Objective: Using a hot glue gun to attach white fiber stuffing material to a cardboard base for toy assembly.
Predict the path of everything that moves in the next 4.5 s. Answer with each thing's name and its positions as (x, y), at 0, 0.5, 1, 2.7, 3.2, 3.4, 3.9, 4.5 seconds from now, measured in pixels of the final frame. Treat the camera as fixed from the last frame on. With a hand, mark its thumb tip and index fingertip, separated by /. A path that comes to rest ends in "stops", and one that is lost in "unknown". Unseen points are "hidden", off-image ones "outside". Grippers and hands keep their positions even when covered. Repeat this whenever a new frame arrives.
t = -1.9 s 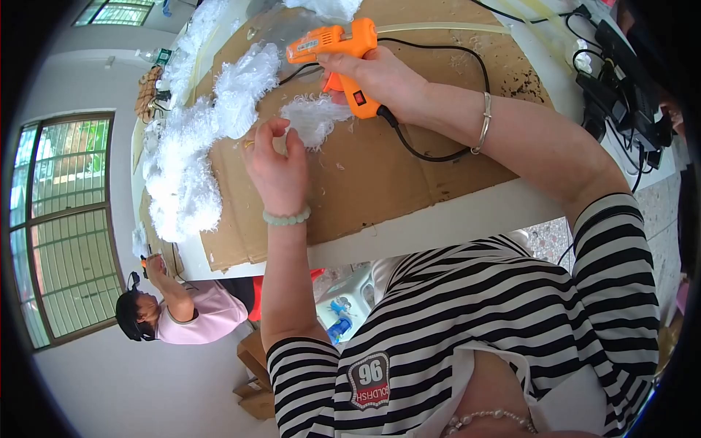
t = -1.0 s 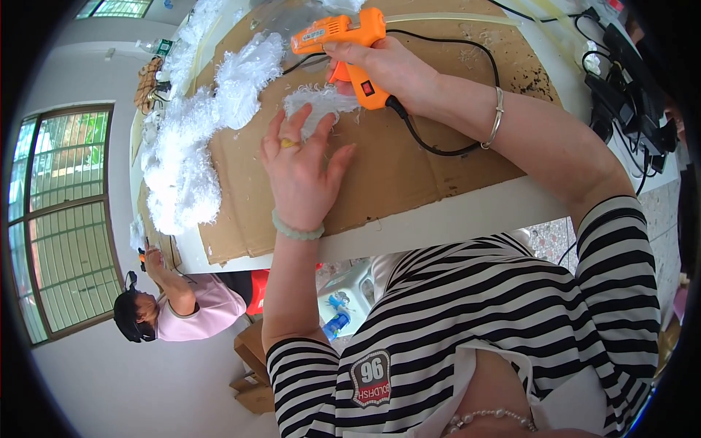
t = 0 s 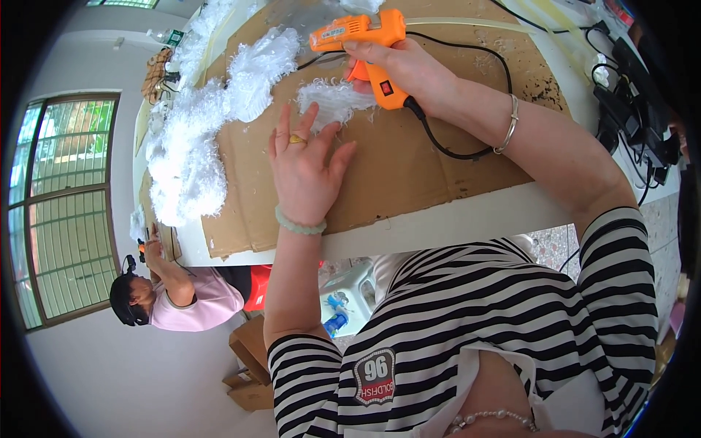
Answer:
orange hot glue gun: (370, 44) (368, 44) (353, 61) (344, 65) (376, 37) (378, 36) (375, 40) outside
left hand: (345, 145)/(332, 126) (282, 114)/(273, 105) (297, 98)/(295, 99) (297, 98)/(298, 99) (301, 111)/(305, 103) (306, 131)/(321, 112) (286, 121)/(293, 95) (283, 103)/(279, 91)
right hand: (347, 42)/(351, 62) (350, 45)/(350, 61) (347, 93)/(356, 85) (340, 93)/(362, 90) (359, 31)/(361, 54) (359, 34)/(360, 56) (357, 35)/(360, 61) outside

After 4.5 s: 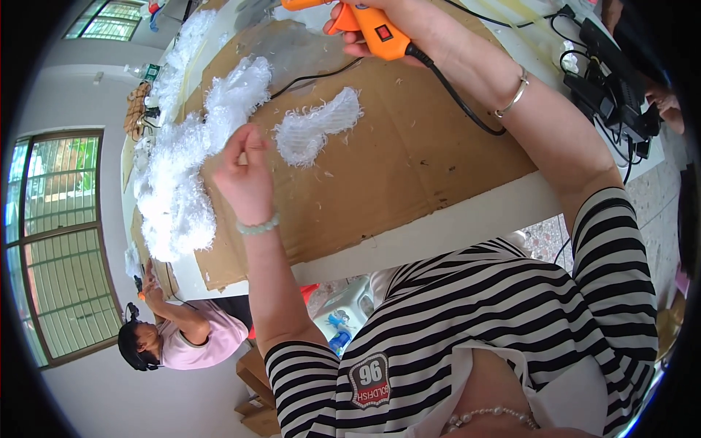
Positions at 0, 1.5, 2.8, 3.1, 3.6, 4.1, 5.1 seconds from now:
orange hot glue gun: (359, 13) (386, 79) (395, 119) (400, 118) (410, 115) (423, 109) (430, 96)
white fluffy fabric piece: (313, 127) (330, 139) (323, 140) (324, 140) stops
left hand: (257, 137)/(251, 124) (346, 180)/(351, 165) stops
right hand: outside/(331, 14) (385, 104)/(376, 95) (404, 150)/(398, 126) (411, 150)/(405, 128) (423, 145)/(412, 119) (436, 135)/(422, 107) (446, 128)/(439, 100)

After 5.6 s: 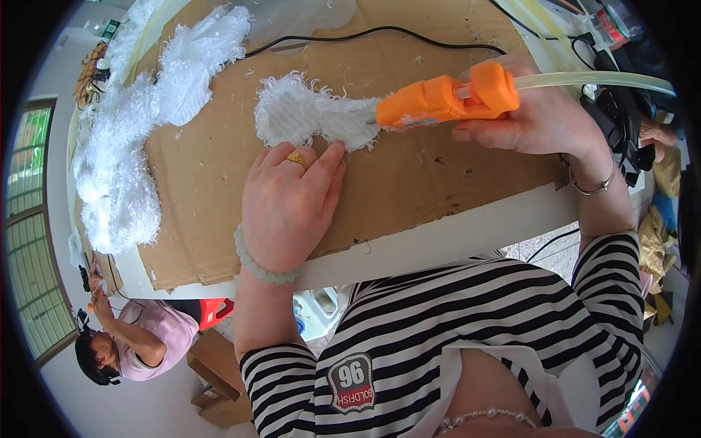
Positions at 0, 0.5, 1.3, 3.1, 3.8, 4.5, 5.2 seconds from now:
orange hot glue gun: (453, 99) (443, 110) (389, 20) (357, 18) (359, 21) (373, 7) (374, 10)
white fluffy fabric piece: (312, 114) (314, 112) (317, 108) (334, 111) (327, 103) (308, 110) (303, 108)
right hand: (470, 136)/(458, 94) (464, 141)/(454, 100) (370, 28)/(346, 39) (330, 25)/(306, 42) (334, 16)/(319, 37) (348, 4)/(330, 11) (348, 7)/(330, 8)

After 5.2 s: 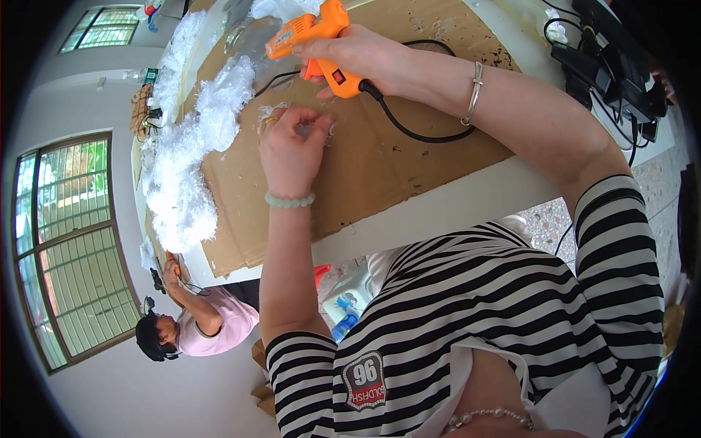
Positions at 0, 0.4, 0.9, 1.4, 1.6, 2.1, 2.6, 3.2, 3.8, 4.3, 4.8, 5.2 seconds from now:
white fluffy fabric piece: (303, 127) (306, 134) (289, 133) (289, 133) (289, 131) (291, 130) (291, 130) (301, 128) (298, 129) (303, 123) (195, 149) (145, 230)
left hand: (317, 121)/(311, 118) (301, 125)/(301, 117) (319, 180)/(313, 161) (260, 172)/(263, 160) (313, 169)/(303, 154) (294, 163)/(284, 143) (252, 135)/(251, 118) (263, 131)/(271, 103) (246, 121)/(245, 112) (289, 119)/(263, 112) (179, 163)/(174, 157) (145, 236)/(146, 234)
right hand: (294, 51)/(290, 52) (292, 54)/(296, 61) (295, 55)/(300, 60) (298, 60)/(301, 66) (297, 59)/(301, 66) (300, 60)/(303, 65) (300, 61)/(304, 68) (301, 60)/(305, 68) (303, 55)/(312, 70) (306, 55)/(310, 64) (310, 52)/(318, 63) (316, 50)/(322, 62)

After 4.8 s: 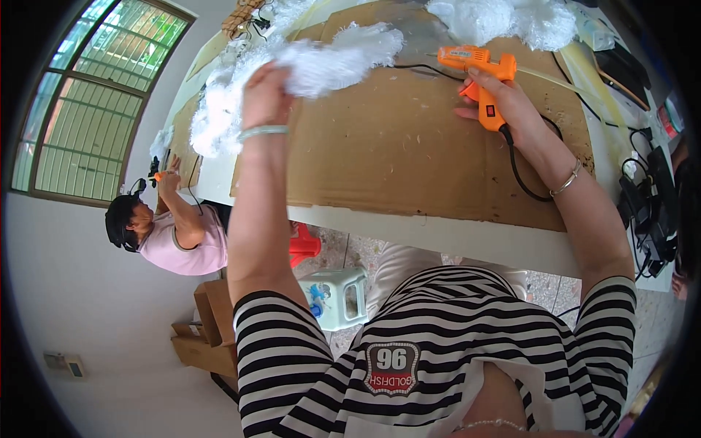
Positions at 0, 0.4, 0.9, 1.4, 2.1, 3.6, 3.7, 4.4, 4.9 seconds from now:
orange hot glue gun: (485, 74) (487, 75) (440, 55) (325, 68) (352, 70) (598, 4) (580, 7) (461, 63) (462, 82)
white fluffy fabric piece: (315, 68) (194, 109) (209, 116) (213, 108) hidden hidden hidden hidden hidden
white fluffy fabric piece: (321, 71) (321, 71) (321, 71) (321, 71) (333, 100) (496, 49) (485, 65) (458, 100) (458, 100)
left hand: (287, 70)/(284, 62) (189, 116)/(191, 114) (205, 126)/(203, 124) (223, 122)/(214, 118) (277, 101)/(274, 90) (219, 117)/(215, 116) (212, 114)/(207, 112) (386, 113)/(394, 101) (441, 133)/(426, 91)
right hand: (471, 69)/(468, 81) (476, 71)/(471, 82) (433, 55)/(422, 61) (310, 67)/(313, 71) (336, 69)/(338, 72) (606, 8)/(574, 2) (591, 11)/(560, 9) (440, 93)/(432, 67) (458, 113)/(438, 82)

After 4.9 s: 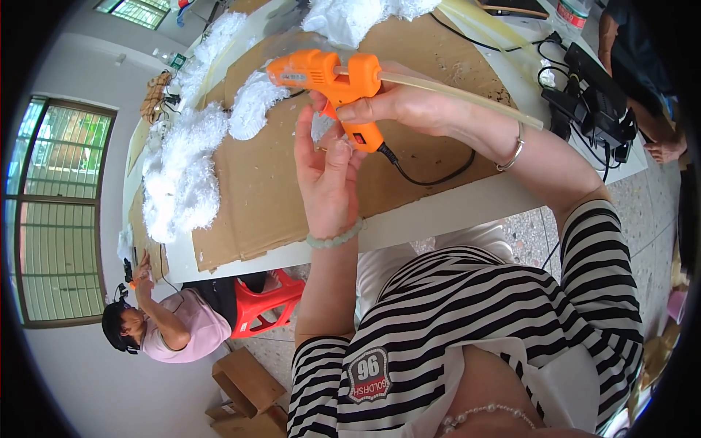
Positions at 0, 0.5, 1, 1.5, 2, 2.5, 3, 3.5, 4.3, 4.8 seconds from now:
orange hot glue gun: (337, 85) (325, 98) (286, 104) (279, 109) (287, 104) (318, 97) (377, 43) (348, 75) (393, 24) (407, 25)
white fluffy fabric piece: (322, 127) (322, 127) (322, 127) (322, 127) (322, 127) (322, 127) (322, 127) (322, 127) (322, 127) (358, 107)
left hand: (338, 140)/(315, 108) (346, 143)/(323, 100) (328, 130)/(294, 104) (339, 134)/(266, 109) (340, 131)/(270, 104) (359, 138)/(280, 101) (320, 141)/(278, 113) (332, 134)/(295, 109) (287, 147)/(265, 125) (363, 128)/(358, 103)
right hand: (343, 114)/(319, 95) (328, 106)/(319, 121) (341, 136)/(334, 127) (352, 116)/(336, 117) (344, 129)/(349, 138) (346, 114)/(333, 114) (365, 69)/(346, 67) (347, 124)/(343, 106) (366, 56)/(356, 36) (384, 43)/(378, 31)

